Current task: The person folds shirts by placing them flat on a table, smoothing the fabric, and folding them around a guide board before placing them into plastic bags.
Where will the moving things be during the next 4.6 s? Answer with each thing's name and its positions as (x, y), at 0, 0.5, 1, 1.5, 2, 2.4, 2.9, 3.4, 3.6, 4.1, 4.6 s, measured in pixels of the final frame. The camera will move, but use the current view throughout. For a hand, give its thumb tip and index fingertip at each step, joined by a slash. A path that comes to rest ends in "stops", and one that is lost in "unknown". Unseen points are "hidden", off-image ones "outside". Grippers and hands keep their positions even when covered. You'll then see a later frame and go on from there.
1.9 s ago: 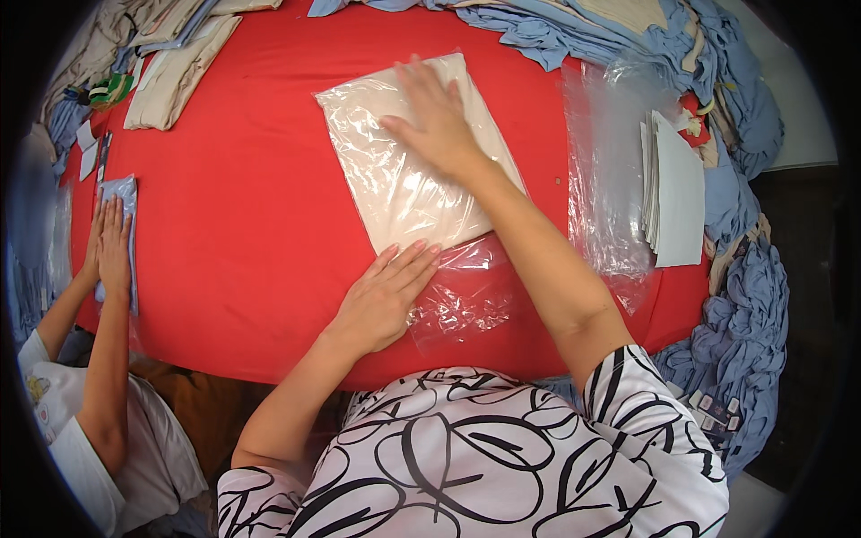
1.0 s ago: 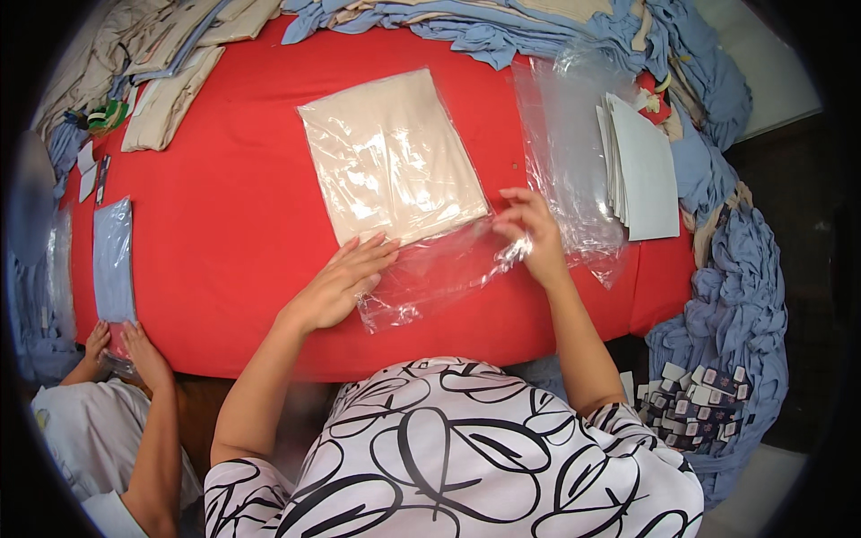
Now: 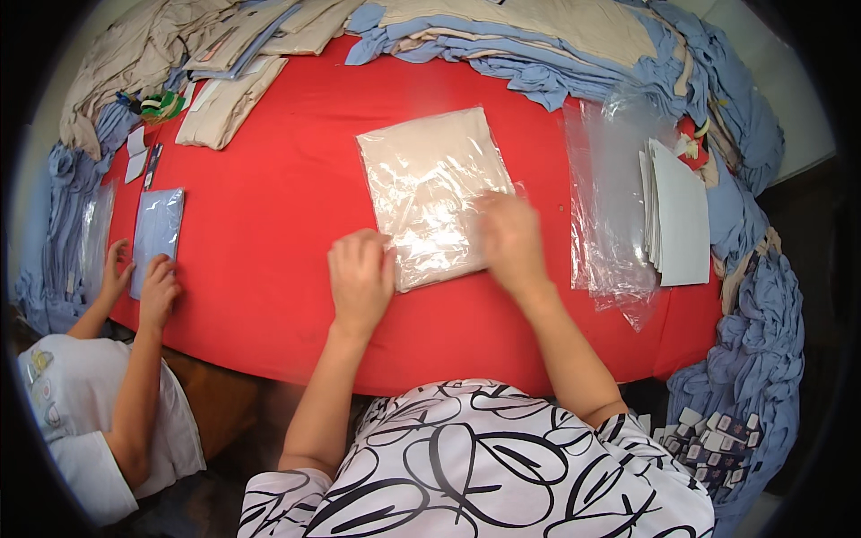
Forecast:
folded beige shirt in clear plastic bag: (437, 199) (435, 196) (434, 187) (450, 212) (445, 228) (390, 273) (403, 282) (400, 278) (401, 273) (396, 257) (397, 232)
left hand: (388, 253)/(379, 237) (402, 260)/(400, 228) (440, 247)/(436, 213) (439, 272)/(439, 237) (393, 296)/(387, 265) (326, 256)/(328, 234) (348, 263)/(345, 246) (336, 257)/(328, 254) (336, 253)/(329, 248) (331, 236)/(325, 228) (216, 168)/(213, 174)
right hand: (482, 222)/(478, 207) (479, 229)/(474, 200) (451, 202)/(484, 159) (515, 211)/(522, 174) (517, 171)/(505, 138) (510, 160)/(474, 173) (480, 217)/(424, 231) (449, 256)/(464, 268) (453, 249)/(472, 257) (439, 284)/(449, 228) (449, 249)/(456, 201)

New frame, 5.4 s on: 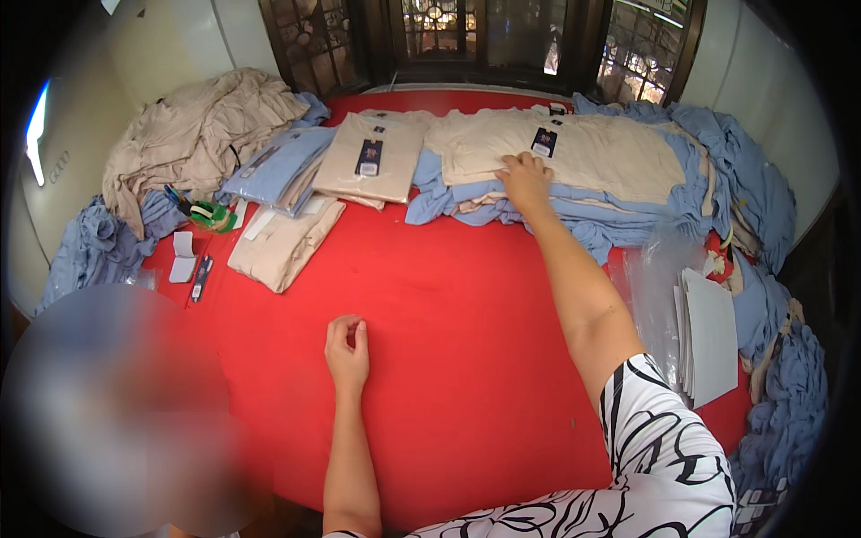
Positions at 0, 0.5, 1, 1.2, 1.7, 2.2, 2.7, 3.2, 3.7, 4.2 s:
beige short-sleeved shirt with hang tag: (561, 151) (570, 181) (469, 425) (457, 477) (448, 487) (554, 462) (531, 336) (529, 380) (519, 425) (510, 397)
left hand: (359, 323)/(358, 320) (379, 324)/(399, 323) (327, 401)/(326, 393) (294, 457)/(290, 450) (313, 475)/(299, 464) (160, 346)/(159, 318) (411, 435)/(393, 449) (368, 452)/(369, 451) (351, 523)/(357, 515) (388, 352)/(374, 326)
right hand: (501, 174)/(505, 162) (519, 265)/(523, 268) (549, 394)/(541, 380) (550, 509)/(544, 500) (432, 423)/(433, 409) (744, 283)/(730, 282) (649, 407)/(650, 404) (675, 418)/(679, 410) (669, 473)/(678, 459) (605, 275)/(612, 255)

